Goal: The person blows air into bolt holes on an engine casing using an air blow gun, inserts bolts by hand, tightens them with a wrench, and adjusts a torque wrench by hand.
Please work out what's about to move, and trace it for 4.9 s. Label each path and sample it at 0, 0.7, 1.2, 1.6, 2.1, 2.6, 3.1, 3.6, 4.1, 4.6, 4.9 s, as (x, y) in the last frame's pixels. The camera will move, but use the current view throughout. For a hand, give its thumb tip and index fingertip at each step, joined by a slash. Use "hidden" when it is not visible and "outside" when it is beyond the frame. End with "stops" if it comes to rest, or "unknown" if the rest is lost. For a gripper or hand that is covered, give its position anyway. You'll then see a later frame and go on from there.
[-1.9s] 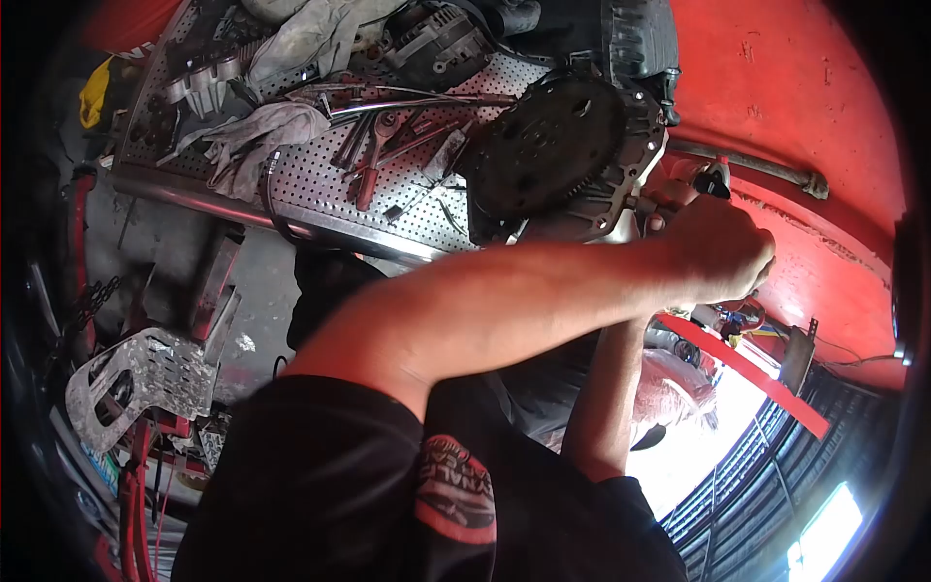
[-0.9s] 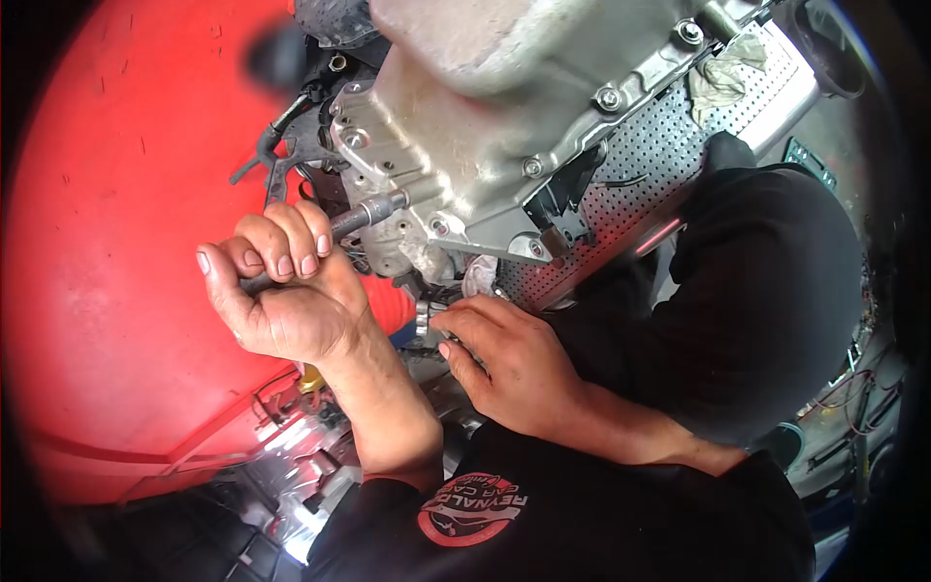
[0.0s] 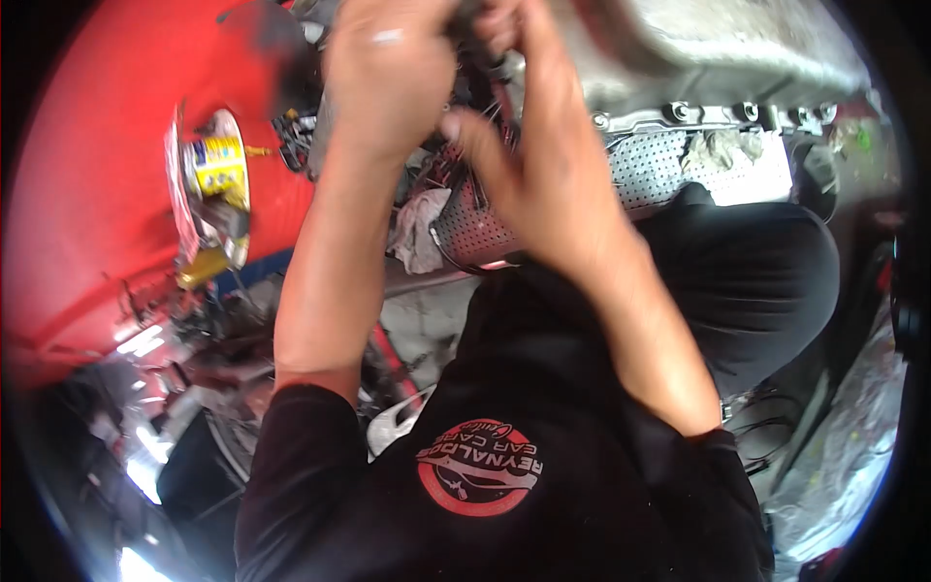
socket on extension bar: (477, 39) (473, 30) (486, 25) (475, 16) (458, 40) (407, 78) (420, 65) (403, 64) (398, 85) (445, 73) (413, 108)
red-handled ratchet wrench: hidden (468, 165) (210, 290) (99, 318) (199, 368) (158, 351) (119, 234) (175, 407) (166, 513) (482, 59) (335, 389)
left hand: outside (510, 181)/(494, 187) (335, 155)/(361, 162) outside/(352, 40) outside/(377, 63) outside (359, 50)/(297, 21) (274, 62)/outside (320, 51)/outside outside outside
right hand: (464, 98)/(503, 16) (442, 49)/(454, 37) (452, 54)/(460, 43) (445, 59)/(452, 19) (433, 62)/(446, 23) (270, 230)/(334, 127) (246, 215)/(272, 126) (286, 253)/(305, 202) (364, 269)/(386, 215) (604, 67)/(720, 67) (472, 175)/(618, 182)

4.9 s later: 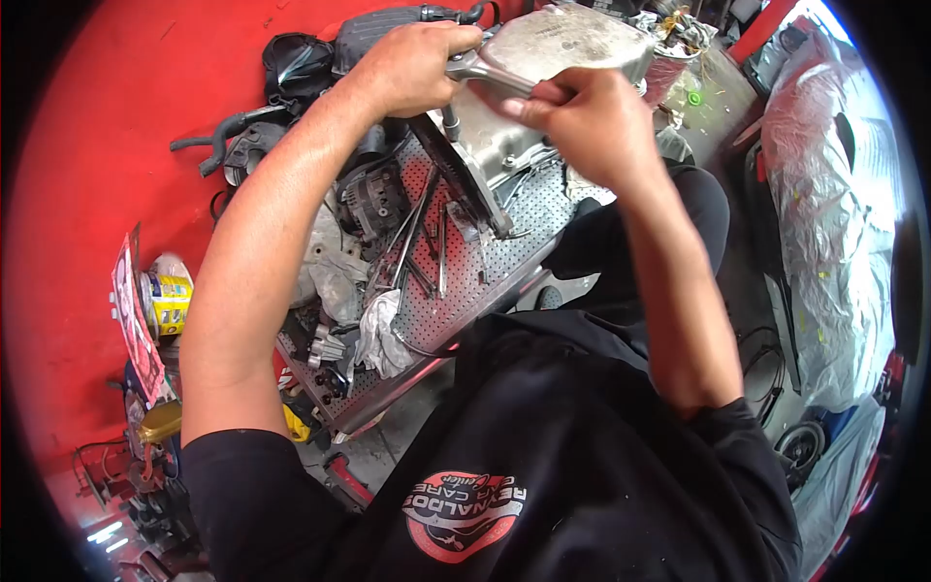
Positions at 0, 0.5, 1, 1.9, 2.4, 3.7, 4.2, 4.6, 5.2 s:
socket on extension bar: (449, 118) (441, 129) (436, 126) (426, 121) hidden (432, 126) (432, 129) (436, 129) (440, 129)
red-handled ratchet wrench: (529, 87) (520, 43) (519, 50) (506, 77) (520, 42) (513, 63) (506, 70) (524, 41) (525, 47)
left hand: (459, 69)/(463, 54) (447, 65)/(431, 51) (436, 70)/(440, 48) (452, 76)/(451, 58) (447, 61)/(441, 59) (446, 70)/(453, 54) (456, 76)/(454, 55) (460, 51)/(451, 50) (468, 60)/(463, 56)
right hand: (503, 112)/(547, 114) (526, 63)/(543, 47) (521, 65)/(545, 63) (502, 89)/(549, 89) (510, 57)/(546, 44) (497, 78)/(556, 71) (485, 92)/(552, 80) (505, 64)/(548, 42) (502, 69)/(550, 53)

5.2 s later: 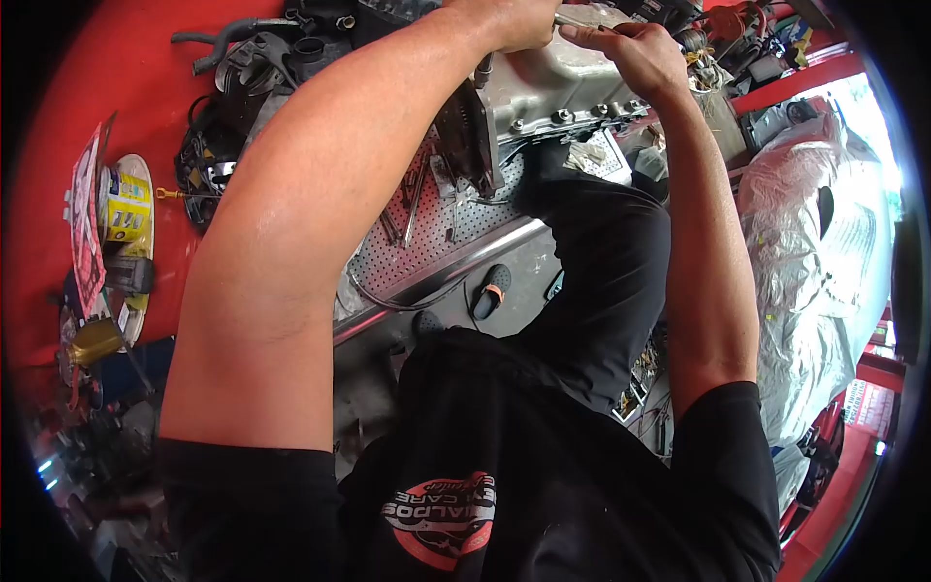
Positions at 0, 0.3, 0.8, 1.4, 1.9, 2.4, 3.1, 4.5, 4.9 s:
red-handled ratchet wrench: (589, 28) (587, 33) (590, 37) (585, 36) (589, 17) (582, 0) (592, 21) (596, 34) (594, 35)
left hand: (538, 19)/(529, 14) (539, 25)/(531, 17) (534, 32)/(530, 21) (537, 49)/(531, 24) (536, 25)/(530, 14) (543, 10)/outside (540, 23)/(529, 11) (538, 24)/(535, 20) (537, 28)/(535, 21)
right hand: (566, 36)/(603, 42) (566, 41)/(610, 51) (559, 43)/(612, 55) (567, 42)/(618, 58) (567, 28)/(600, 27) (566, 13)/outside (572, 33)/(604, 34) (576, 45)/(609, 49) (576, 46)/(612, 52)

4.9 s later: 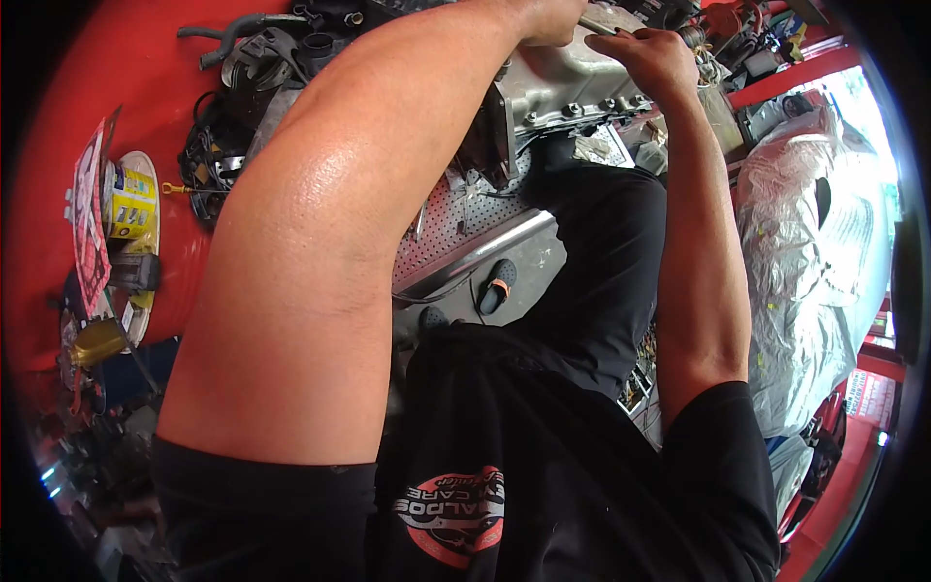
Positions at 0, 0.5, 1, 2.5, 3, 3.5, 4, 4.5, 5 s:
socket on extension bar: hidden hidden hidden (485, 287) (477, 272) (462, 262) (448, 301) (444, 350) hidden
red-handled ratchet wrench: (608, 32) (606, 32) (608, 40) (390, 243) (390, 207) hidden hidden hidden hidden
long chrome torque wrench: hidden hidden hidden (394, 167) (400, 159) (400, 172) (382, 196) (320, 251) (428, 165)
left hand: (560, 25)/(556, 18) (563, 26)/(555, 18) (559, 29)/(562, 22) (397, 263)/(385, 266) (378, 216)/(371, 207) (385, 217)/(375, 211) (393, 291)/(383, 289) (385, 324)/(374, 324) (429, 330)/(415, 329)
right hand: (594, 42)/(624, 48) (590, 45)/(626, 48) (593, 48)/(629, 58) (484, 296)/(507, 299) (472, 277)/(497, 288) (459, 269)/(483, 280) (449, 313)/(458, 296) (438, 356)/(467, 349) (441, 344)/(468, 342)

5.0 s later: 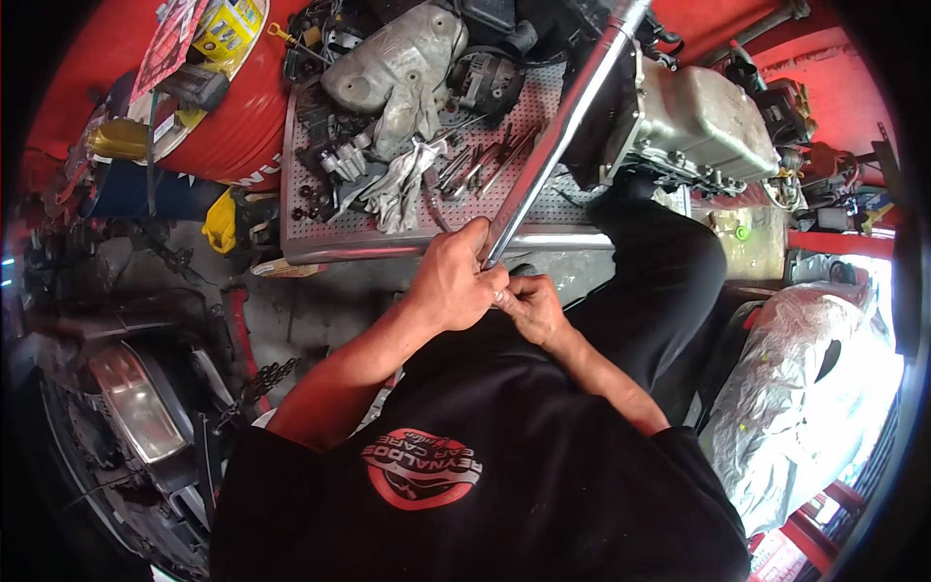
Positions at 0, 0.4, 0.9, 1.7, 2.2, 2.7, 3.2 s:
socket on extension bar: hidden hidden hidden (428, 104) (382, 118) hidden hidden
long chrome torque wrench: (564, 124) (712, 185) (663, 182) (571, 137) (543, 151) (631, 115) (700, 167)
left hand: (495, 265)/(482, 258) (526, 229)/(526, 209) (485, 157)/(494, 135) (346, 68)/(349, 45) (315, 74)/(331, 49) outside (590, 237)/(591, 248)
right hand: (484, 292)/(505, 305) (535, 193)/(553, 174) (773, 225)/(780, 214) (687, 209)/(702, 205) (653, 242)/(665, 222) (683, 78)/(637, 88) (771, 140)/(750, 129)

